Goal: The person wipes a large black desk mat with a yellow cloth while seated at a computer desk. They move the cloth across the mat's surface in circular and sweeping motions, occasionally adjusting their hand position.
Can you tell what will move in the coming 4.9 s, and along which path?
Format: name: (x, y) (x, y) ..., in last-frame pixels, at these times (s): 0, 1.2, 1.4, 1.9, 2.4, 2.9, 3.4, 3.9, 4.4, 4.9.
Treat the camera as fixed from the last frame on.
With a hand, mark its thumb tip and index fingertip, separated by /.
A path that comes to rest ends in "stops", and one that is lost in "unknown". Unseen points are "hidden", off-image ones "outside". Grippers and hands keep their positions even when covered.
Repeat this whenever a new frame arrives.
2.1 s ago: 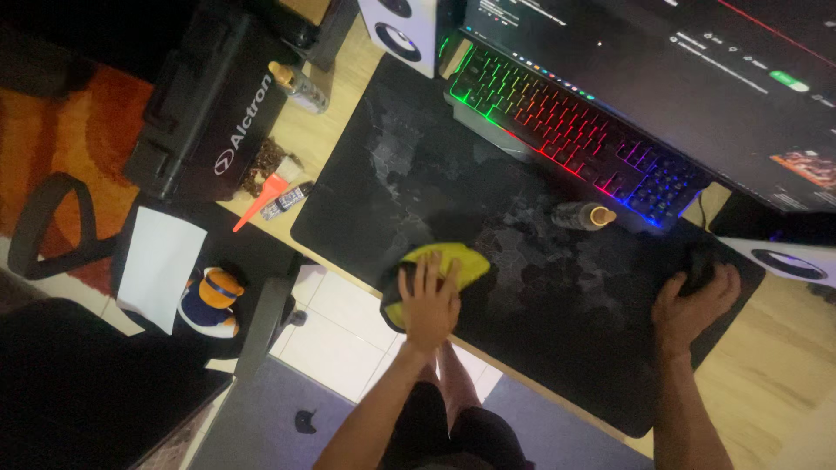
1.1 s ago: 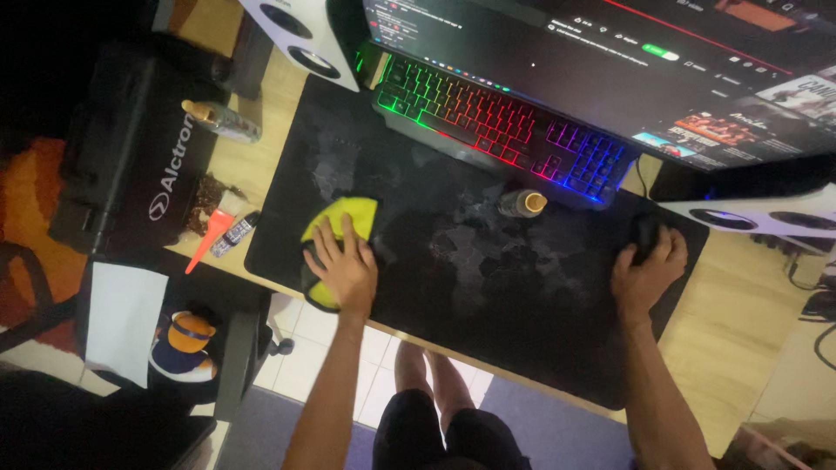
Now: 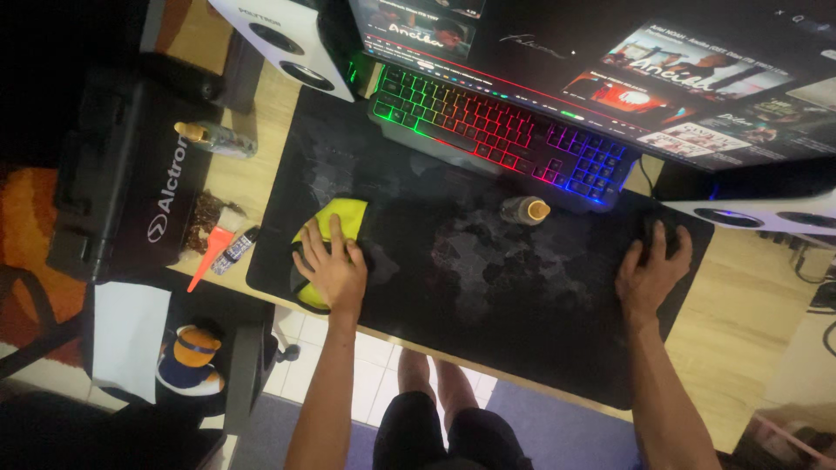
yellow cleaning cloth: (328, 248) (541, 306) (557, 271) (475, 283) (348, 226) (393, 290) (433, 318) stops
left hand: (350, 241)/(333, 216) (550, 335)/(578, 318) (572, 297)/(592, 276) (489, 308)/(505, 281) (369, 226)/(360, 196) (417, 290)/(404, 263) (458, 317)/(444, 290) stops
right hand: (637, 244)/(659, 222) (634, 252)/(677, 234) (637, 255)/(675, 235) (637, 253)/(673, 232) (640, 251)/(672, 231) (636, 249)/(659, 227) (637, 244)/(660, 222) (631, 244)/(651, 223) (634, 243)/(659, 223) (634, 271)/(702, 266)

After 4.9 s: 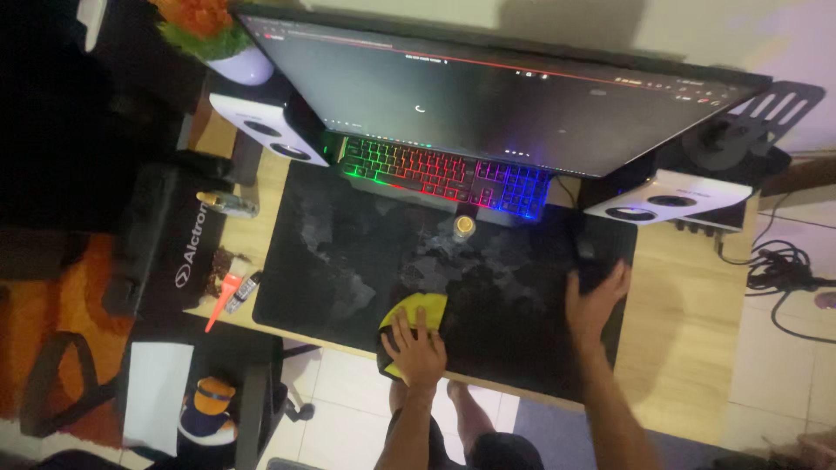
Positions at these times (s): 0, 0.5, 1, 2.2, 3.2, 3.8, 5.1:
yellow cleaning cloth: (411, 332) (398, 327) (339, 278) (401, 238) (351, 234) (401, 318) (346, 284)
left hand: (433, 332)/(419, 309) (420, 332)/(416, 307) (362, 278)/(354, 257) (418, 250)/(424, 226) (370, 234)/(365, 209) (417, 335)/(427, 311) (366, 280)/(352, 259)
right hand: (572, 272)/(624, 260) (504, 361)/(554, 353) (490, 356)/(563, 352) stops

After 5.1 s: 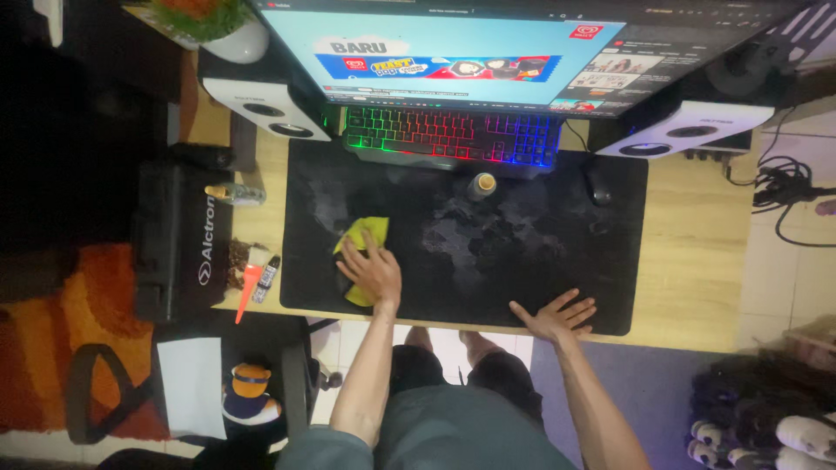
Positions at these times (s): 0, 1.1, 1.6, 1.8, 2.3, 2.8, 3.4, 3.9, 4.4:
yellow cleaning cloth: (361, 256) (535, 300) (563, 264) (517, 242) (349, 256) (382, 299) (413, 279) (325, 229) (438, 265)
left hand: (380, 248)/(362, 230) (557, 310)/(558, 281) (581, 279)/(595, 256) (538, 255)/(548, 231) (371, 253)/(360, 229) (403, 285)/(380, 271) (437, 284)/(435, 259) (346, 220)/(328, 199) (459, 270)/(452, 247)
right hand: (512, 304)/(578, 294) (580, 332)/(587, 307) (607, 319)/(598, 310) (605, 310)/(600, 312) (579, 292)/(595, 310) (583, 193)/(628, 169) (586, 189)/(603, 169) (586, 193)/(601, 175) (594, 192)/(608, 173)

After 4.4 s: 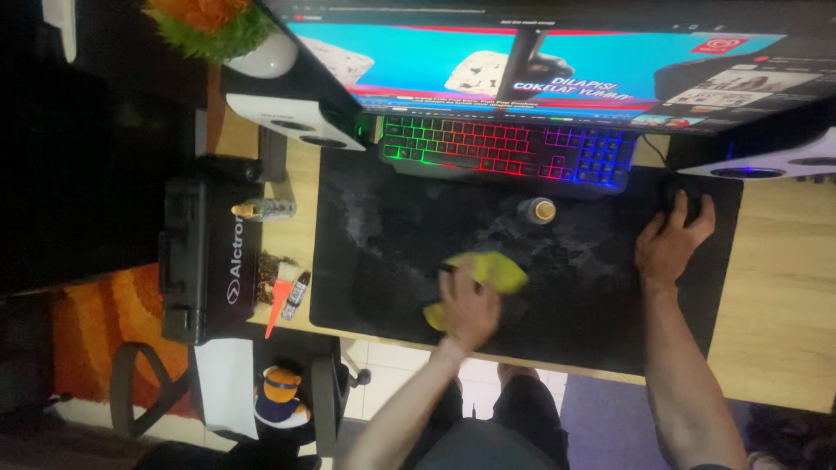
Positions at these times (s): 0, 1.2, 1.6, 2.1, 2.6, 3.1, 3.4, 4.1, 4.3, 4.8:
yellow cleaning cloth: (474, 286) (457, 274) (400, 262) stops
left hand: (497, 293)/(491, 268) (479, 288)/(481, 261) (423, 264)/(418, 239) stops
right hand: (661, 214)/(681, 194) (653, 213)/(689, 194) (577, 247)/(578, 246) (399, 188)/(388, 154) (428, 177)/(442, 145) (449, 168)/(465, 145) (413, 175)/(424, 141) (390, 169)/(409, 127) (417, 162)/(468, 126) (466, 145)/(521, 130)

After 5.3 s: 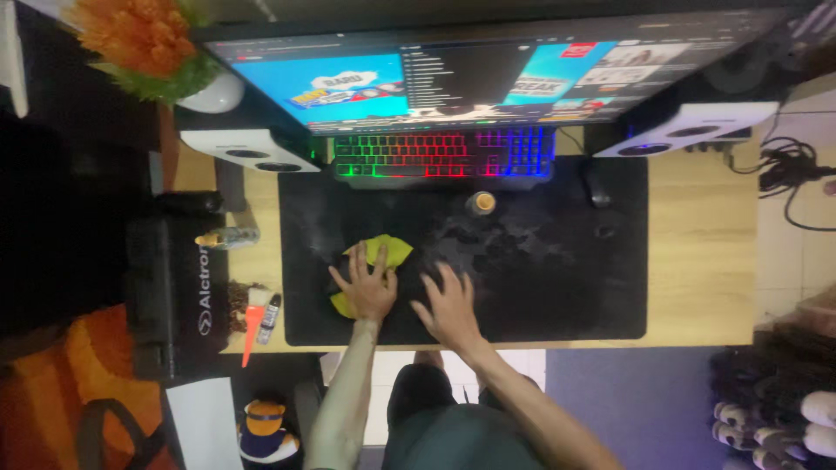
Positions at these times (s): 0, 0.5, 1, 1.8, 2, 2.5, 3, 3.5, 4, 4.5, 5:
yellow cleaning cloth: (370, 270) (449, 275) (562, 305) (341, 328) (321, 328) (305, 297) (365, 243) (471, 261) (441, 305) (369, 298) (343, 297)
black computer mouse: (596, 184) (596, 184) (596, 184) (596, 184) (596, 184) (596, 184) (596, 184) (596, 184) (596, 184) (587, 176) (582, 168)
left hand: (389, 271)/(381, 247) (474, 281)/(467, 247) (586, 323)/(592, 298) (358, 309)/(323, 296) (334, 304)/(298, 291) (324, 280)/(290, 269) (393, 238)/(362, 209) (507, 283)/(502, 248) (475, 321)/(465, 289) (405, 295)/(376, 272) (374, 284)/(342, 272)
right hand: (415, 305)/(425, 275) (612, 371)/(646, 356) (625, 407)/(662, 393) (628, 361)/(669, 349) (615, 355)/(656, 346) (585, 389)/(628, 393) (567, 429)/(606, 441) (566, 436)/(607, 433) (606, 332)/(619, 319) (579, 192)/(603, 164) (563, 180)/(579, 149)

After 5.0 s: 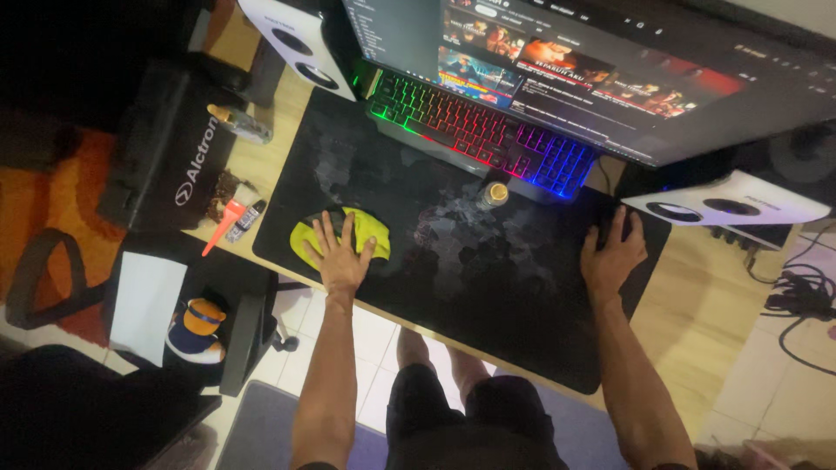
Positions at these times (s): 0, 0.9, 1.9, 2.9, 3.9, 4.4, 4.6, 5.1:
yellow cleaning cloth: (340, 236) (340, 234) (387, 259) (473, 302) (339, 226) stops
left hand: (373, 239)/(350, 213) (373, 236)/(349, 212) (420, 259)/(393, 235) (504, 322)/(500, 287) (373, 232)/(350, 203) stops
right hand: (591, 229)/(621, 207) (597, 231)/(629, 219) (595, 234)/(628, 222) (599, 232)/(630, 219) (594, 232)/(616, 212) (590, 240)/(641, 228) (565, 284)/(610, 275) (493, 315)/(552, 313)

